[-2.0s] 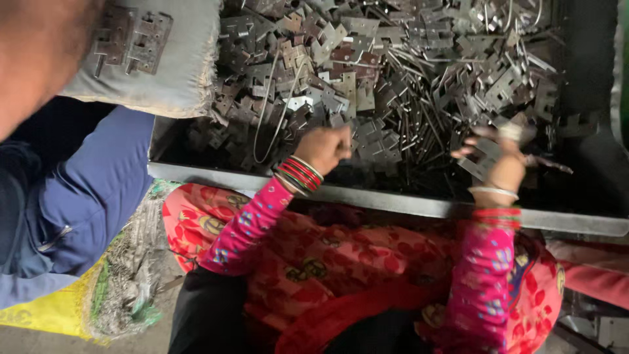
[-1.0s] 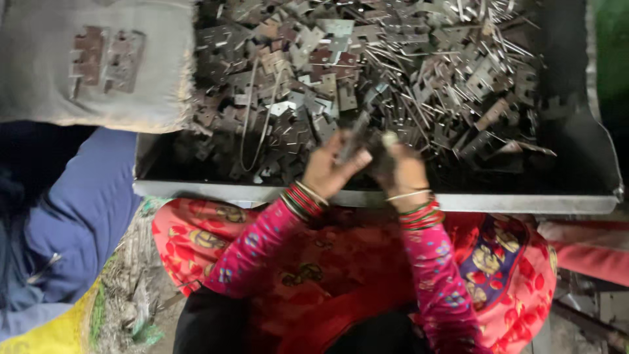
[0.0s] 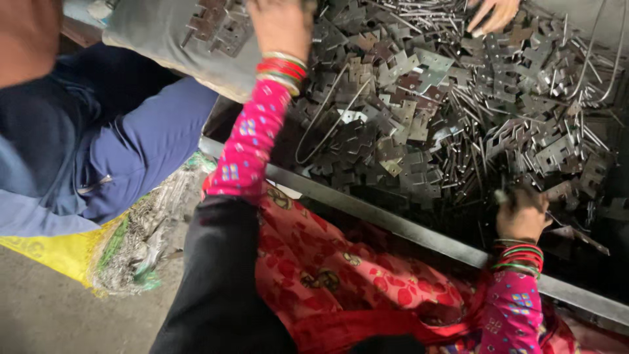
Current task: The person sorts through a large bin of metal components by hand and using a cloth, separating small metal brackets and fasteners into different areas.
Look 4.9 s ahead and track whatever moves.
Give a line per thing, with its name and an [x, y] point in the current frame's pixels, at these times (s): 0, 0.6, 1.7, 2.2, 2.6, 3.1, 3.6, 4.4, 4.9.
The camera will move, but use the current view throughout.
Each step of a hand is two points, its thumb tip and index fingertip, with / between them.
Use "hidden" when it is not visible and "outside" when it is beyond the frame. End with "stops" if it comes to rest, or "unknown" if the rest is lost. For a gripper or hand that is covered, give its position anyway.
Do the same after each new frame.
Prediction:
dark notched hinge plate: [521, 195] [542, 230] [441, 200] hidden hidden hidden hidden hidden hidden
steel hinge plate: hidden hidden [424, 163] [365, 78] hidden hidden hidden hidden hidden
dark notched hinge plate: hidden hidden hidden hidden [546, 220] [590, 255] [500, 184] [498, 220] hidden
shiny silver hinge plate: hidden hidden hidden hidden hidden hidden hidden [431, 156] [364, 78]
left hand: [323, 21]/[309, 12] [410, 182]/[424, 176] [418, 180]/[419, 158] [342, 93]/[342, 80] unknown
right hand: [502, 197]/[511, 193] [569, 220]/[560, 212] [457, 177]/[446, 168] [504, 220]/[525, 216] [532, 222]/[538, 215] outside/[615, 232] [491, 188]/[510, 195] [514, 200]/[499, 196] [485, 205]/[508, 206]

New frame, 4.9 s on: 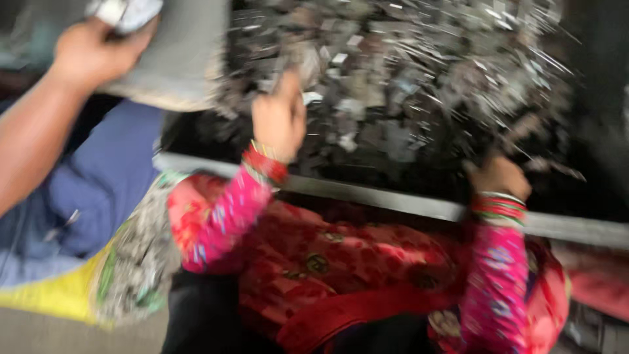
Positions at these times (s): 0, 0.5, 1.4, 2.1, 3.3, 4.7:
blue-grey hinge plate: hidden hidden [416, 164] [390, 138] hidden hidden
left hand: [296, 100]/[295, 76] [221, 52]/[199, 27] [415, 161]/[404, 148] [399, 162]/[393, 146] [293, 95]/[290, 85] [325, 102]/[326, 91]
right hand: [463, 168]/[485, 165] [502, 158]/[509, 154] [467, 135]/[482, 139] [445, 152]/[428, 144] [491, 108]/[498, 104] [537, 136]/[527, 138]

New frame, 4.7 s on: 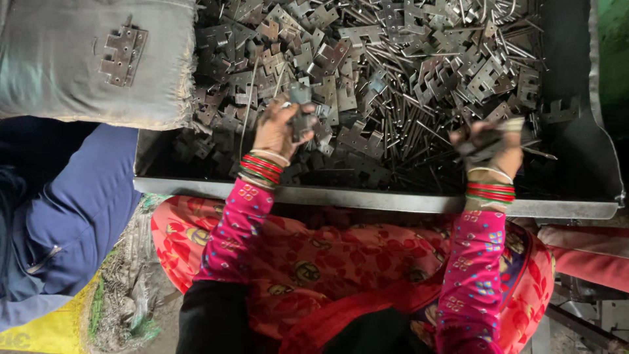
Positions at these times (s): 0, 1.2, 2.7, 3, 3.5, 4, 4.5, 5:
greenish hinge plate: [301, 111] hidden [110, 52] stops
dark notched hinge plate: hidden hidden [473, 148] [463, 143] [405, 111] hidden hidden hidden
shiny silver hinge plate: hidden hidden hidden [380, 106] [324, 104] hidden hidden hidden
grey steel hinge plate: hidden hidden hidden hidden hidden hidden [485, 120] [392, 132]
left hand: [296, 107]/[297, 96] [185, 45]/[180, 31] [382, 152]/[381, 148] [359, 114]/[348, 82] [312, 120]/[315, 97] [164, 14]/[163, 14] [354, 146]/[357, 137] [373, 146]/[372, 140]
right hand: [500, 123]/[492, 126] [430, 91]/[437, 93] [487, 129]/[482, 130] [469, 128]/[464, 125] [385, 120]/[391, 112] [410, 78]/[435, 62] [505, 129]/[503, 115] [391, 137]/[401, 129]

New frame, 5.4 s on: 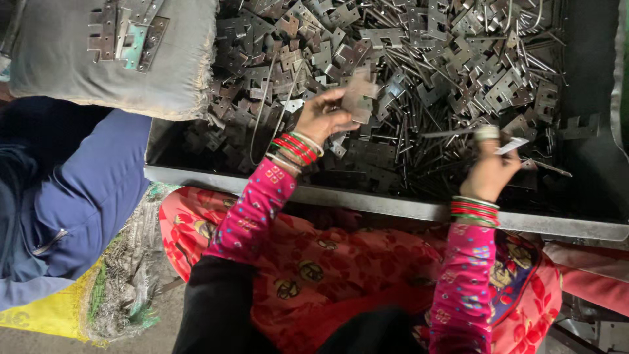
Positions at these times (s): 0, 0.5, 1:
silver notched hinge plate: [360, 95] [388, 140] [367, 130]
grey steel hinge plate: [514, 138] [408, 138] [407, 139]
left hand: [349, 115]/[350, 91] [392, 159]/[388, 133] [361, 130]/[362, 119]
right hand: [490, 133]/[495, 131] [397, 148]/[393, 140] [395, 150]/[388, 141]

